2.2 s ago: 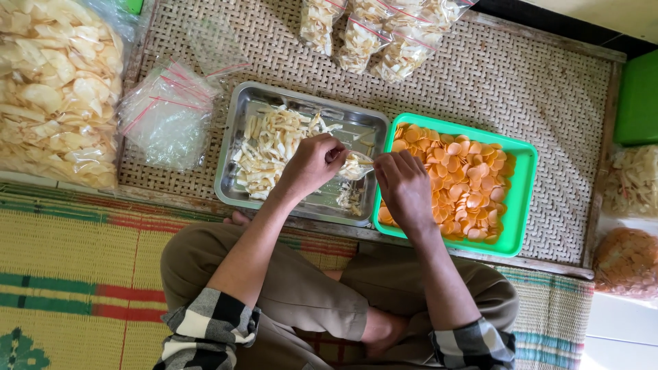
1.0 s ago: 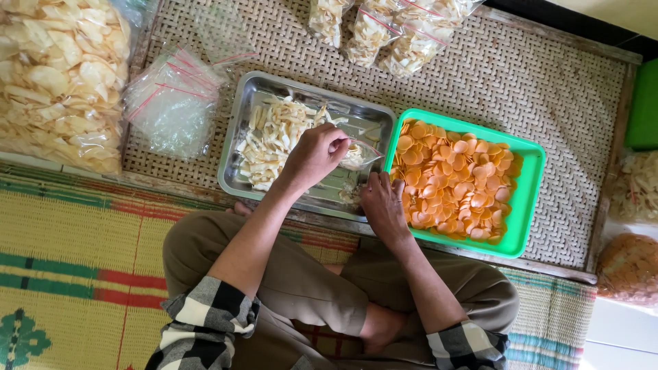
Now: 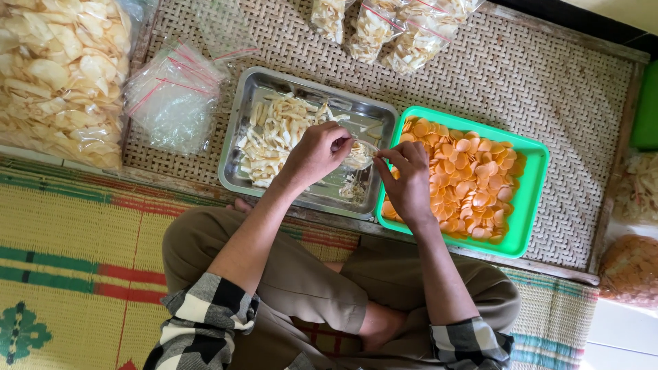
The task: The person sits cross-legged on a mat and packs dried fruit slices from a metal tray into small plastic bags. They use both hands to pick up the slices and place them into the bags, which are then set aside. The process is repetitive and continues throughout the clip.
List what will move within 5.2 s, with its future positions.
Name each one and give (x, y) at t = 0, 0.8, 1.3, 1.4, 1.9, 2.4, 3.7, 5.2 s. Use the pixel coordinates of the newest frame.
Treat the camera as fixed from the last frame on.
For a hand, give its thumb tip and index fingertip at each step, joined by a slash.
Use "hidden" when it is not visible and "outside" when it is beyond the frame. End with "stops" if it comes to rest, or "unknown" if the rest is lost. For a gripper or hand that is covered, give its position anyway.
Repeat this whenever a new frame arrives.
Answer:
small clear zip bag of dried slices: (359, 154) (369, 148) (366, 151) (366, 152) (367, 152) (369, 156) (373, 157) (365, 159)
left hand: (351, 141)/(350, 145) (356, 137)/(352, 139) (357, 137)/(357, 138) (358, 138)/(358, 139) (356, 139)/(358, 139) (361, 143)/(363, 143) (365, 139)/(364, 142) (366, 142)/(364, 142)
right hand: (374, 158)/(378, 156) (371, 191)/(372, 181) (355, 200)/(347, 176) (351, 198)/(345, 183) (356, 183)/(359, 186) (392, 161)/(390, 158) (321, 178)/(332, 177) (379, 157)/(378, 157)

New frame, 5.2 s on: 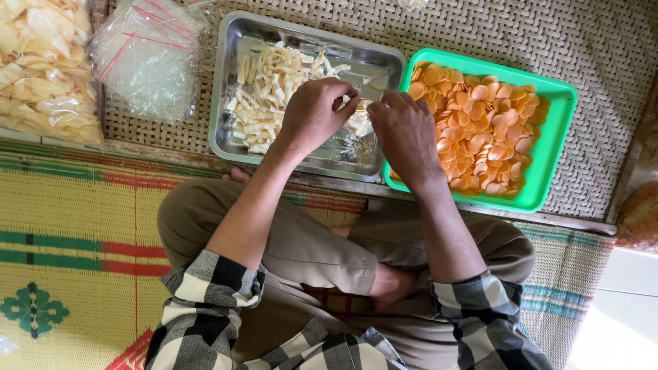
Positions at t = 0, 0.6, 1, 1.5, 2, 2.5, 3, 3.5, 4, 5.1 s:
left hand: (359, 99)/(357, 100) (357, 99)/(356, 100) (354, 100)/(355, 100) (352, 96)/(353, 98) (351, 99)/(351, 101) (344, 103)/(345, 104) (351, 108)/(350, 110) (356, 105)/(354, 104) (357, 102)/(357, 104) (354, 98)/(356, 99)
right hand: (375, 116)/(373, 115) (383, 122)/(385, 121) (391, 117)/(392, 117) (363, 106)/(365, 106) (407, 132)/(404, 123) (391, 94)/(387, 85) (382, 85)/(383, 89) (390, 99)/(396, 98) (369, 113)/(374, 111) (387, 121)/(389, 102)

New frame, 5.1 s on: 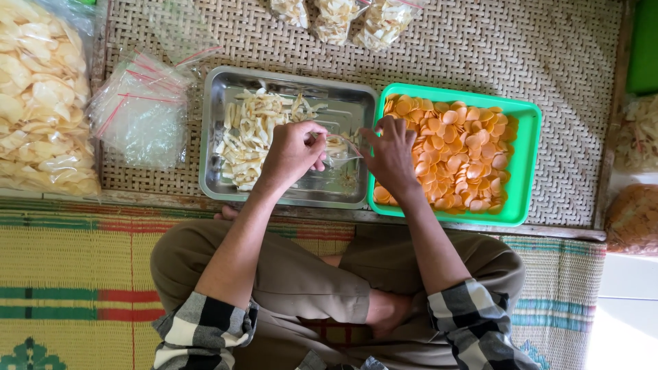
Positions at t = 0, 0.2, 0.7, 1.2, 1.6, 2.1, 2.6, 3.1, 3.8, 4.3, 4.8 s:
small clear zip bag of dried slices: (340, 149) (338, 146) (339, 150) (337, 151) (338, 152) (331, 150) (320, 150) (321, 151) (321, 157) (323, 153) (315, 159)
left hand: (326, 137)/(329, 137) (323, 135)/(325, 134) (324, 139)/(327, 137) (323, 140)/(327, 138) (325, 140)/(327, 139) (318, 141)/(319, 140) (304, 139)/(305, 136) (309, 141)/(310, 138) (318, 139)/(317, 138) (313, 143)/(313, 141) (302, 148)/(305, 146)
right hand: (364, 152)/(363, 135) (363, 151)/(360, 132) (361, 142)/(360, 147) (339, 142)/(347, 136) (352, 146)/(363, 143) (368, 135)/(367, 127) (343, 144)/(345, 136) (344, 138)/(347, 136) (327, 154)/(328, 153) (365, 143)/(362, 136) (335, 153)/(341, 136)

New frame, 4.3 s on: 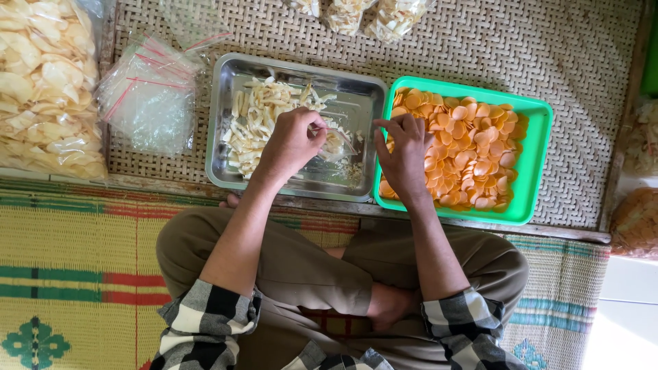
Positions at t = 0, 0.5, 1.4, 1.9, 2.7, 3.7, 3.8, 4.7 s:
left hand: (325, 132)/(325, 130) (314, 136)/(317, 134) (315, 140)/(314, 139) (322, 132)/(321, 132) (322, 135)/(321, 135) (326, 133)/(327, 131) (326, 133)/(327, 131) (328, 127)/(330, 129)
right hand: (377, 134)/(375, 127) (345, 144)/(353, 127) (341, 123)/(346, 124) (334, 141)/(335, 142) (332, 120)/(335, 103) (344, 148)/(346, 143) (343, 146)/(346, 142) (293, 175)/(304, 168)

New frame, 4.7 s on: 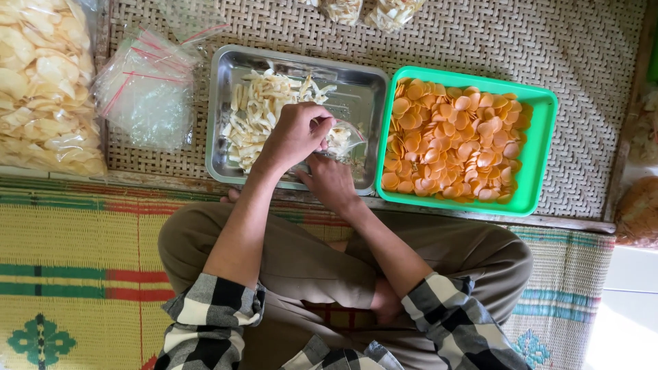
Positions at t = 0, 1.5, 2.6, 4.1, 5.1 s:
right hand: (296, 171)/(307, 165) (340, 132)/(348, 131) (296, 168)/(304, 172) (370, 133)/(372, 131) (377, 134)/(380, 134)

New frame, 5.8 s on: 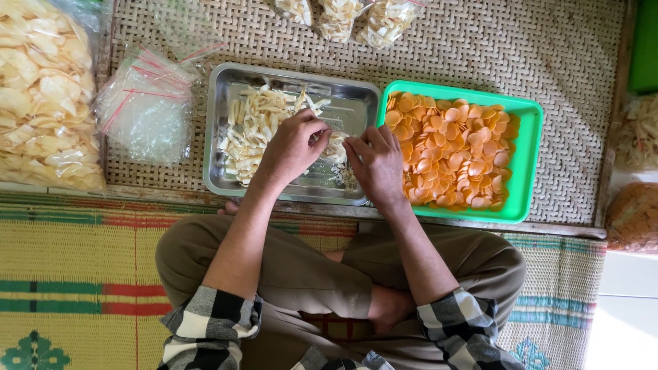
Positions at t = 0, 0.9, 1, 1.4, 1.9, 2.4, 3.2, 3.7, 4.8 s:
right hand: (345, 141)/(349, 143) (352, 152)/(353, 150) (351, 151)/(353, 152) (359, 146)/(357, 136) (304, 181)/(302, 174) (281, 182)/(293, 186) (318, 180)/(319, 170) (318, 184)/(317, 174) (332, 186)/(332, 181)

